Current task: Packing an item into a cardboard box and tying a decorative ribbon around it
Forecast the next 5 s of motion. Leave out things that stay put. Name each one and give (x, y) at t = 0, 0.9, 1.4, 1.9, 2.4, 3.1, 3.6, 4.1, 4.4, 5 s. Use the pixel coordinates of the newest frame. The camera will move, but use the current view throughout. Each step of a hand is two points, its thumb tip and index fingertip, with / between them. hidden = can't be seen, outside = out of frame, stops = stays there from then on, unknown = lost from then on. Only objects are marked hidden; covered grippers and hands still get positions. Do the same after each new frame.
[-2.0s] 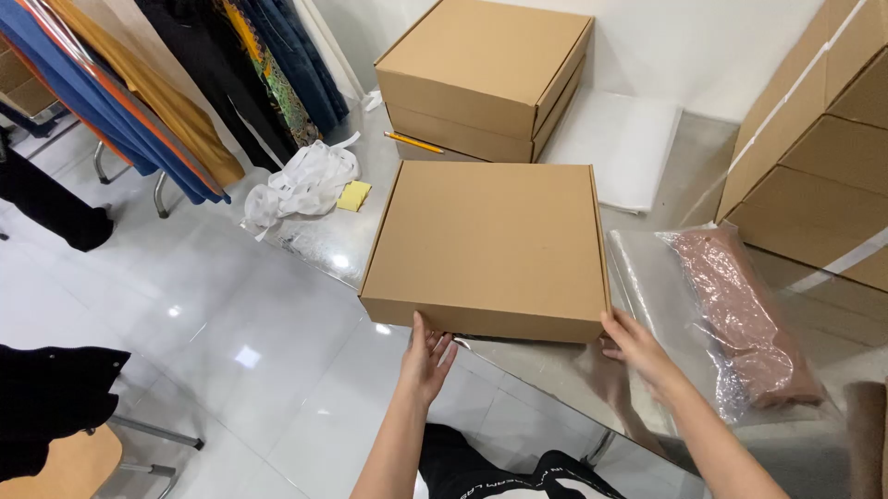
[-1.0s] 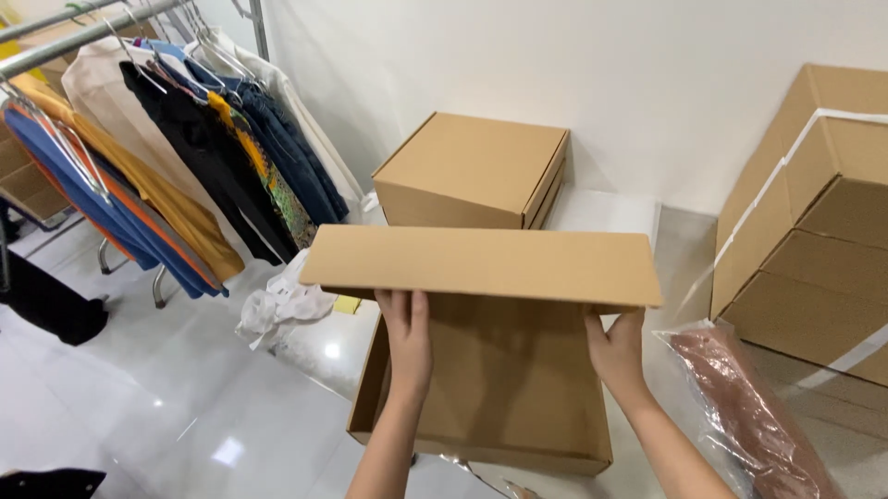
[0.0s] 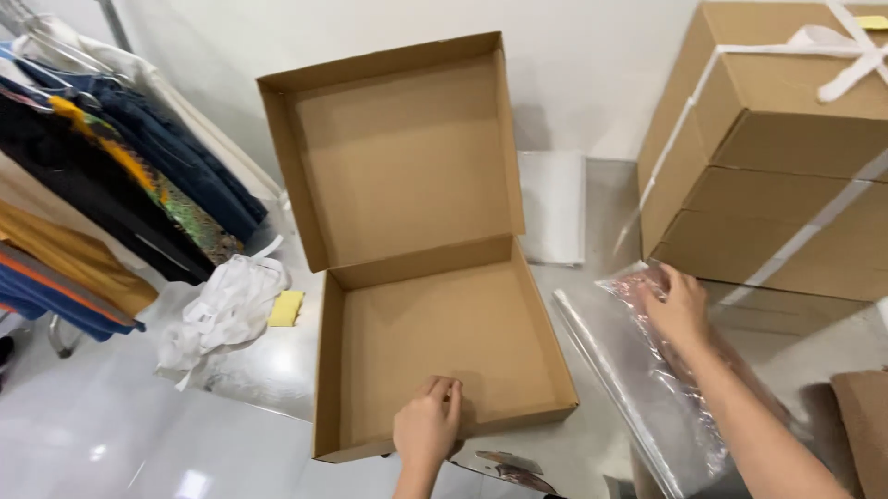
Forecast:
brown cardboard mailer box: (423, 277) (426, 282) (418, 278) (435, 278) (434, 274) (431, 293) (456, 359) (457, 366) stops
pink fabric roll in clear plastic bag: (666, 381) (663, 353) (563, 317) (453, 362) (456, 370) (456, 370) (456, 370) hidden hidden hidden
left hand: (456, 388)/(456, 390) (451, 388)/(450, 409) (431, 387)/(431, 397) (318, 439)/(323, 405) (321, 436)/(327, 402) (322, 442)/(319, 411) (300, 485)/(318, 456) (276, 476)/(291, 446) (311, 449)/(328, 439) (359, 451)/(336, 434)
right hand: (642, 284)/(662, 264) (688, 352)/(701, 334) (595, 311)/(582, 282) (441, 345)/(442, 297) (498, 208)/(489, 197) (518, 219)/(522, 206) (590, 347)/(576, 333) (613, 368)/(597, 350) (593, 368)/(586, 352) (573, 387)/(582, 362)

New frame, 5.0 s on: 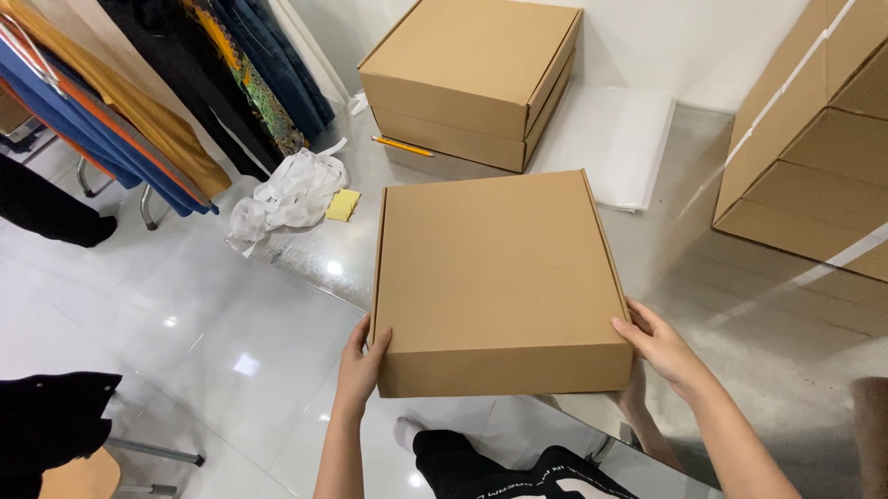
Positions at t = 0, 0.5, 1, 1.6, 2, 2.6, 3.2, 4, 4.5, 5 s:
brown cardboard mailer box: (499, 280) (494, 294) (503, 259) (487, 177) (486, 166) (483, 165) (483, 185) (483, 202) (499, 278) (484, 262)
left hand: (395, 325)/(376, 311) (377, 332)/(379, 309) (282, 306)/(330, 286) (303, 210)/(308, 193) (304, 202)/(305, 183) (268, 145)/(284, 120) (273, 178)/(315, 168) (326, 229)/(299, 200) (328, 312)/(355, 286) (391, 288)/(365, 265)
right hand: (609, 316)/(623, 299) (609, 319)/(605, 299) (736, 230)/(644, 224) (617, 177)/(648, 128) (618, 164)/(648, 119) (706, 83)/(672, 53) (696, 112)/(647, 123) (675, 164)/(652, 139) (631, 252)/(600, 268) (589, 256)/(601, 237)

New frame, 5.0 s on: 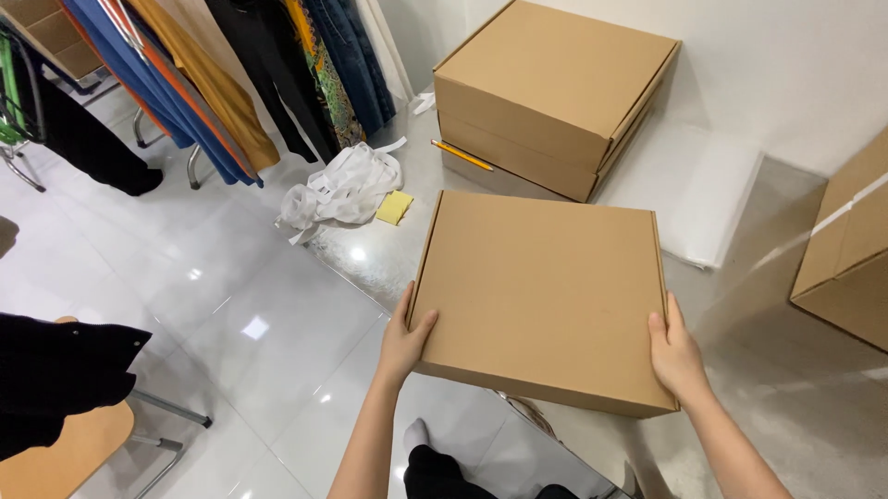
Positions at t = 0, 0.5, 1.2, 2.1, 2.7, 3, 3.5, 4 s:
brown cardboard mailer box: (538, 298) (546, 285) (523, 285) stops
white ribbon: (298, 209) (298, 209) (289, 201) (352, 267) outside outside outside outside
left hand: (439, 311)/(414, 280) (428, 279)/(414, 254) (309, 237)/(307, 226) (328, 234)/(346, 247) outside/(593, 495) outside outside (444, 397)/(449, 409)
right hand: (656, 314)/(670, 294) (485, 272)/(498, 248) (451, 244)/(466, 223) (448, 265)/(450, 241) outside outside outside outside

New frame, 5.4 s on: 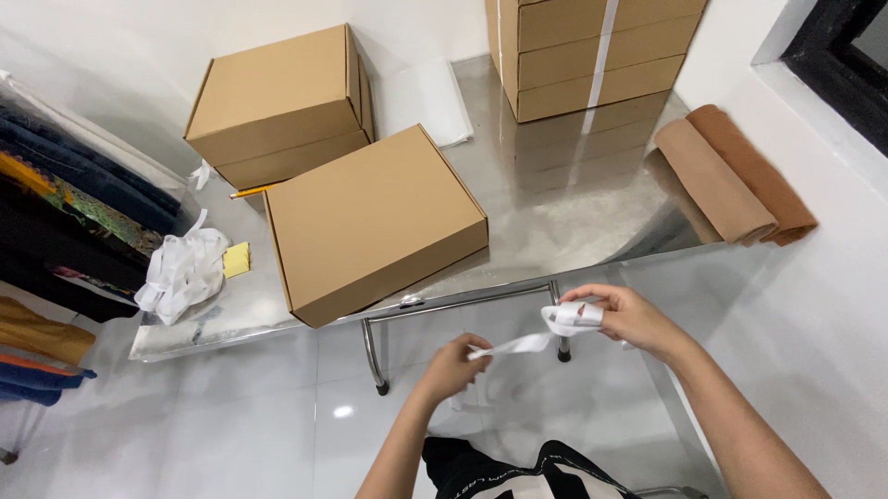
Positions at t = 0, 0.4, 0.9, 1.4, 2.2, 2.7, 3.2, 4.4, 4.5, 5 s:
white ribbon: (544, 333) (539, 330) (568, 343) (556, 337) (598, 275) (587, 240) (549, 194) (541, 152) (537, 167) (547, 183)
left hand: (487, 363)/(489, 351) (522, 335)/(537, 338) (561, 333)/(568, 345) (540, 346)/(545, 329) (503, 345)/(508, 328) (561, 284)/(553, 242) (551, 155)/(549, 195) (461, 179)/(465, 192) (463, 187)/(455, 215) (507, 226)/(513, 250)
right hand: (580, 317)/(569, 302) (553, 334)/(542, 316) (582, 357)/(567, 331) (601, 325)/(595, 315) (738, 223)/(712, 218) (607, 183)/(587, 179) (554, 170)/(558, 190) (597, 106)/(609, 121) (587, 123)/(602, 141) (597, 118)/(611, 138)

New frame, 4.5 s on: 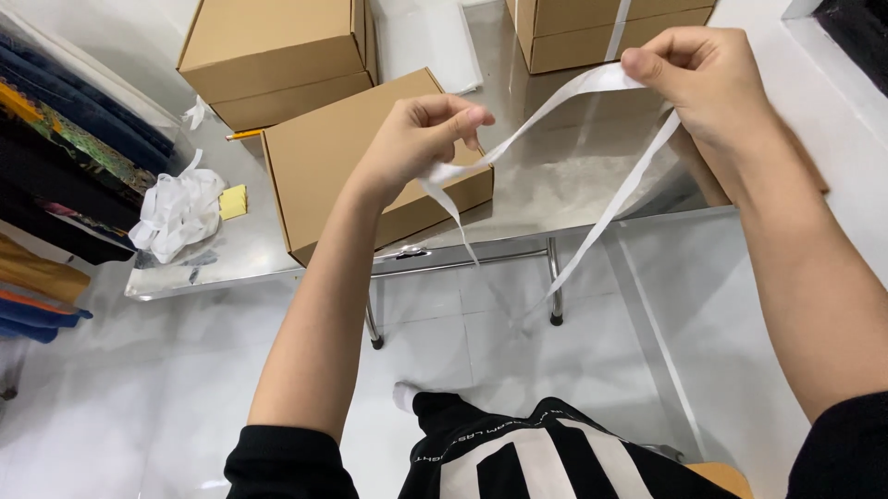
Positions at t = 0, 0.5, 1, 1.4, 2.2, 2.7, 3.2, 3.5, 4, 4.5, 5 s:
brown cardboard mailer box: (364, 164) (364, 164) (364, 164) (364, 164) (364, 164) (364, 164) (364, 164) (364, 164) (364, 164) (364, 164) (385, 167)
white ribbon: (562, 97) (571, 116) (575, 149) (571, 164) (502, 188) (411, 177) (367, 175) (369, 165) (379, 158) (373, 146) (379, 159)
left hand: (483, 112)/(472, 144) (527, 157)/(530, 186) (533, 159)/(540, 182) (534, 167)/(530, 188) (465, 184)/(456, 205) (326, 197)/(315, 216) (248, 206)/(242, 220) (248, 181)/(252, 216) (267, 188)/(273, 198) (266, 176)/(268, 187) (272, 193)/(281, 197)
right hand: (618, 54)/(632, 75) (629, 48)/(643, 70) (616, 125)/(622, 147) (606, 149)/(615, 169) (539, 181)/(549, 202) (493, 151)/(510, 164) (474, 138)/(480, 150) (481, 121)/(486, 132) (484, 118)/(486, 128) (468, 111)/(472, 121) (472, 124)/(470, 131)

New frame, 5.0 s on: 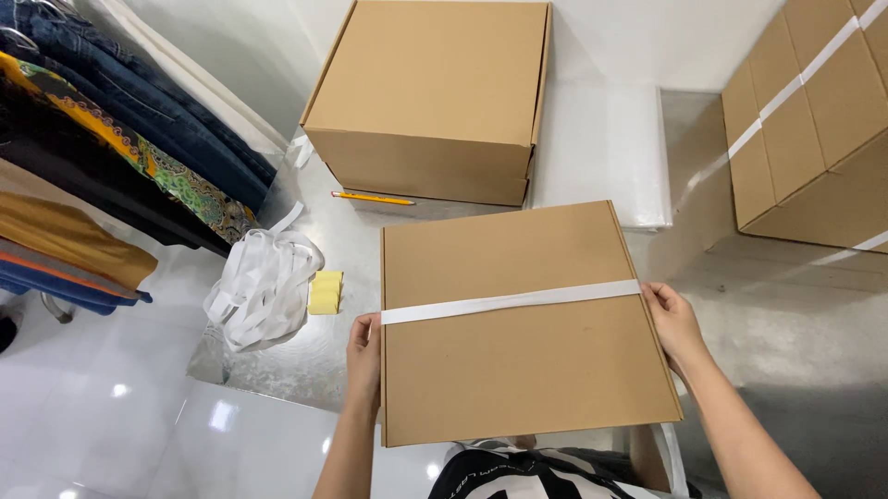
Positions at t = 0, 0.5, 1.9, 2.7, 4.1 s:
brown cardboard mailer box: (519, 322) (529, 342) (599, 297) stops
white ribbon: (512, 301) (520, 310) (727, 477) (549, 404) (547, 406)
left hand: (374, 316)/(382, 319) (379, 317)/(385, 322) (408, 343)/(414, 339) (537, 410)/(536, 407) (545, 411)/(544, 405)
right hand: (642, 284)/(634, 288) (664, 311)/(659, 312) (753, 414)/(741, 418) (564, 404)/(551, 409) (556, 425)/(547, 426)

